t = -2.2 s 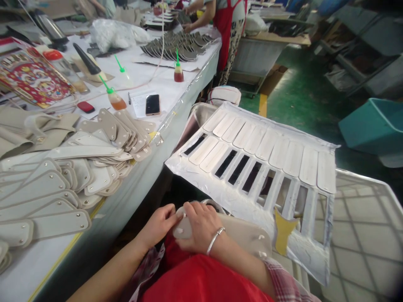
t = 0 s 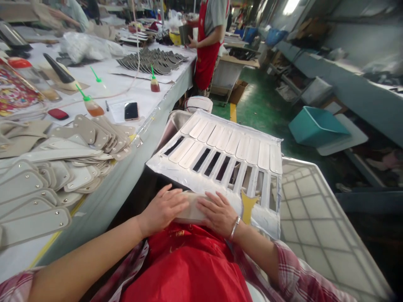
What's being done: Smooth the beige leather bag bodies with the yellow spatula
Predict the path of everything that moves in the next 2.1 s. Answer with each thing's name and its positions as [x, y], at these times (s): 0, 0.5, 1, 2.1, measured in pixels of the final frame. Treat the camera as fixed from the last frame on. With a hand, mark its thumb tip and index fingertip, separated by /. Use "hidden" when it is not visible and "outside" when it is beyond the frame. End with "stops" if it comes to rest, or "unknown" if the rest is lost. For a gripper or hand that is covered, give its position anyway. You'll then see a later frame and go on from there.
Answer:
beige leather bag body with handles: [192, 208] [193, 208] [200, 204] [196, 207]
left hand: [180, 210]/[190, 202] [169, 207]/[170, 186] [191, 214]/[194, 188] [175, 206]/[177, 191]
right hand: [202, 220]/[195, 205] [226, 217]/[228, 196] [228, 204]/[222, 197] [207, 211]/[210, 198]

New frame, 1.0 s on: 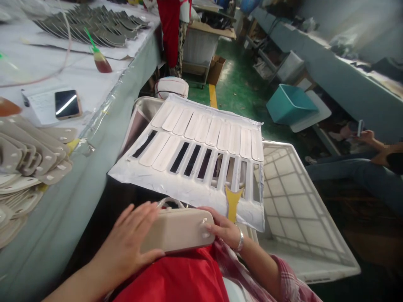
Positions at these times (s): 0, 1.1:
left hand: [160, 248]/[161, 211] [135, 245]/[139, 218]
right hand: [206, 225]/[199, 211] [181, 238]/[186, 215]

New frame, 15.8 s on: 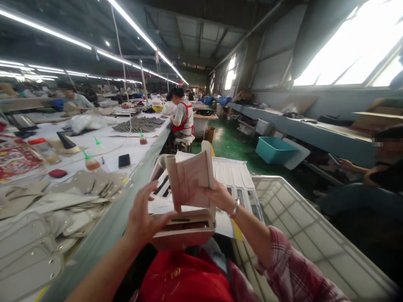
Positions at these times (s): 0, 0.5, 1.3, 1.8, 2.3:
beige leather bag body with handles: [184, 232] [183, 239] [182, 238] [183, 241] [180, 241]
cream bag lining insert with oblong top: [190, 179] [181, 200] [175, 222] [175, 224] [180, 221]
left hand: [175, 214]/[162, 183] [167, 213]/[166, 213] [143, 222]/[146, 223] [149, 222]/[151, 214] [176, 245]/[181, 229]
right hand: [201, 190]/[200, 182] [200, 208]/[197, 190] [189, 234]/[178, 214] [189, 237]/[176, 219] [212, 209]/[207, 206]

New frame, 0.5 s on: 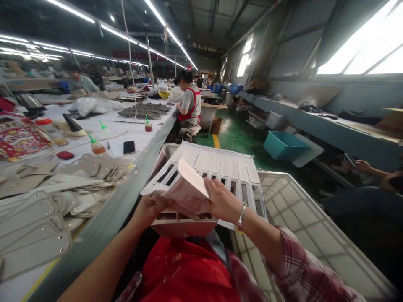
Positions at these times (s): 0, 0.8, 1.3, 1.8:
cream bag lining insert with oblong top: [186, 190] [177, 211] [177, 212] [183, 209]
left hand: [170, 201]/[170, 202] [146, 208]/[149, 208] [152, 208]/[154, 201] [178, 232]/[184, 218]
right hand: [205, 200]/[202, 181] [191, 223]/[181, 203] [191, 225]/[179, 207] [216, 201]/[210, 197]

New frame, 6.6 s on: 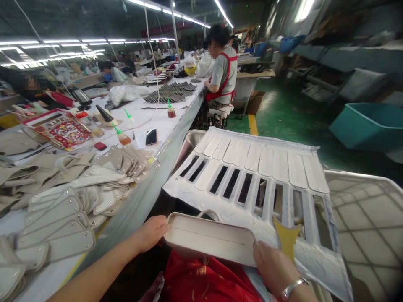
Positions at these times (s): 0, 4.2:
right hand: [258, 248]/[255, 256] [250, 242]/[257, 259]

